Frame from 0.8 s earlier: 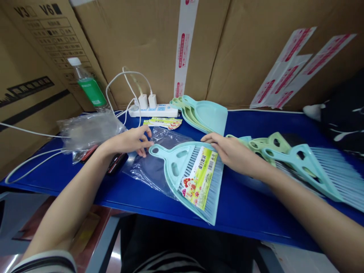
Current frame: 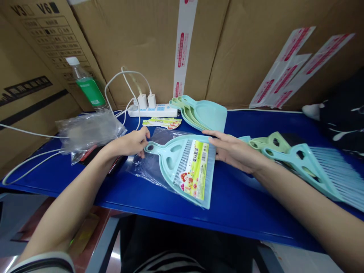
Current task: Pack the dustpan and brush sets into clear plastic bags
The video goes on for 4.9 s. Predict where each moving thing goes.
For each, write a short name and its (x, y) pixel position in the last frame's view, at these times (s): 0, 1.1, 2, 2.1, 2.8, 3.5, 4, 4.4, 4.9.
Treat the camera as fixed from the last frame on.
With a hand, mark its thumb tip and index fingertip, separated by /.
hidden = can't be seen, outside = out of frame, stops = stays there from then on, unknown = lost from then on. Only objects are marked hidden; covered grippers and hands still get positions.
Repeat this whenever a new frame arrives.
light blue dustpan and brush set with label: (185, 165) (182, 158) (181, 159) (181, 159) (174, 157) stops
clear plastic bag: (165, 160) (169, 158) (169, 160) (169, 160) (179, 162) (182, 164) (182, 162) stops
left hand: (146, 144)/(151, 139) (141, 146)/(148, 141) (139, 145)/(146, 143) (139, 145)/(146, 143) (134, 141)/(139, 140) (132, 141)/(136, 141) (131, 142)/(137, 144) (132, 143)/(135, 147) (147, 149)/(151, 149)
right hand: (204, 138)/(196, 131) (197, 153)/(190, 141) (192, 158)/(192, 145) (193, 158)/(194, 144) (203, 151)/(197, 139) (202, 152)/(192, 148) (188, 166)/(182, 150) (190, 159)/(180, 146) (196, 154)/(181, 143)

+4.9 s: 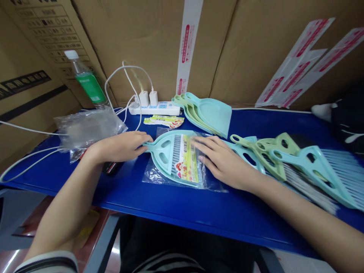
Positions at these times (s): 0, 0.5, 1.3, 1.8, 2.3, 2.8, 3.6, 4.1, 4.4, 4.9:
light blue dustpan and brush set with label: (174, 156) (173, 157) (169, 167) (175, 164) (180, 162) (184, 161) (184, 161) (186, 152) stops
clear plastic bag: (184, 161) (183, 162) (175, 180) (180, 177) (183, 176) (189, 175) (189, 174) (189, 162) (189, 164) (188, 158)
left hand: (148, 148)/(152, 148) (144, 153)/(152, 148) (147, 141)/(156, 147) (169, 154)/(173, 153) (173, 202)/(174, 187) (160, 193)/(163, 195) (151, 206)/(156, 190) (148, 172)/(156, 178) (155, 179)/(152, 182) (163, 176)/(159, 180)
right hand: (199, 154)/(184, 143) (203, 155)/(192, 148) (212, 154)/(205, 153) (219, 162)/(218, 166) (207, 153)/(211, 154) (215, 164)/(223, 168) (218, 180)/(225, 176) (212, 173)/(223, 171) (206, 169)/(204, 167) (206, 170)/(198, 178)

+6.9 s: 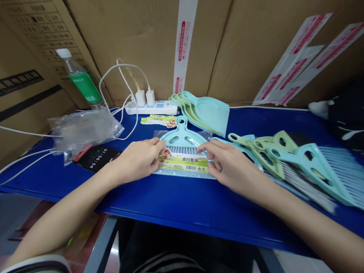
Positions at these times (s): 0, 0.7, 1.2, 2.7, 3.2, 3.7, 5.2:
left hand: (154, 158)/(158, 157) (159, 159)/(182, 163) (163, 160)/(183, 163) (148, 150)/(155, 159) (152, 153)/(151, 159) (153, 156)/(153, 157) (159, 156)/(155, 155)
right hand: (212, 160)/(196, 156) (214, 158)/(210, 156) (194, 167)/(190, 170) (210, 159)/(220, 170) (211, 158)/(221, 166) (215, 159)/(216, 159) (216, 156)/(217, 156)

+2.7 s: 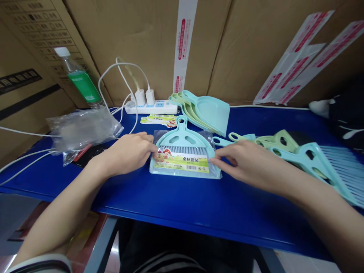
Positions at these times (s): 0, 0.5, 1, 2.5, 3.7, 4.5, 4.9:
left hand: (148, 150)/(155, 159) (152, 153)/(151, 159) (153, 156)/(153, 157) (159, 156)/(155, 155) (162, 159)/(155, 155) (165, 154)/(154, 155) (167, 167)/(180, 168)
right hand: (210, 158)/(220, 170) (212, 158)/(221, 165) (216, 159)/(217, 158) (216, 156)/(217, 156) (207, 160)/(214, 157) (205, 152)/(207, 154) (198, 168)/(182, 166)

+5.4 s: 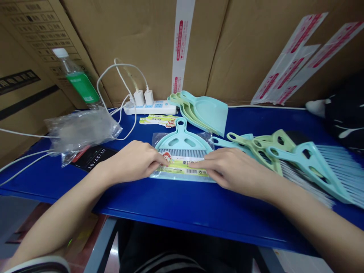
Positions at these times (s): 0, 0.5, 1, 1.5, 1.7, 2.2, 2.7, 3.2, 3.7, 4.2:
light blue dustpan and brush set with label: (183, 155) (183, 155) (183, 156) (182, 152) (182, 152) (180, 150) (180, 144) (183, 146) stops
clear plastic bag: (184, 157) (184, 157) (184, 158) (184, 154) (184, 154) (182, 153) (182, 147) (185, 149) stops
left hand: (156, 161)/(168, 167) (157, 157)/(152, 166) (152, 159)/(154, 156) (155, 158)/(153, 158) (158, 158)/(153, 160) (160, 161)/(154, 164) (161, 168)/(162, 171) (175, 165)/(178, 158) (173, 173)/(169, 175) (159, 178)/(164, 182)
right hand: (208, 165)/(189, 170) (213, 158)/(215, 169) (213, 160)/(210, 160) (215, 153)/(211, 153) (214, 148)/(210, 149) (216, 147)/(204, 138) (203, 143)/(200, 129) (197, 154)/(205, 140) (197, 157)/(199, 136) (197, 158)/(198, 135)

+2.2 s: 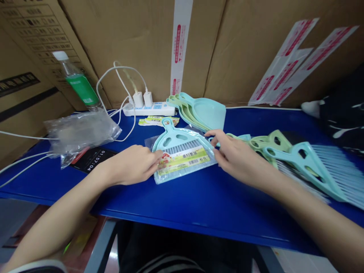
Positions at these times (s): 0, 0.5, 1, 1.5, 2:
left hand: (159, 162)/(153, 165) (160, 169)/(161, 171) (174, 166)/(177, 159) (172, 173)/(168, 176) (159, 179)/(163, 183)
right hand: (214, 148)/(202, 139) (201, 144)/(198, 130) (196, 155)/(203, 141) (195, 158)/(198, 137) (195, 158)/(196, 136)

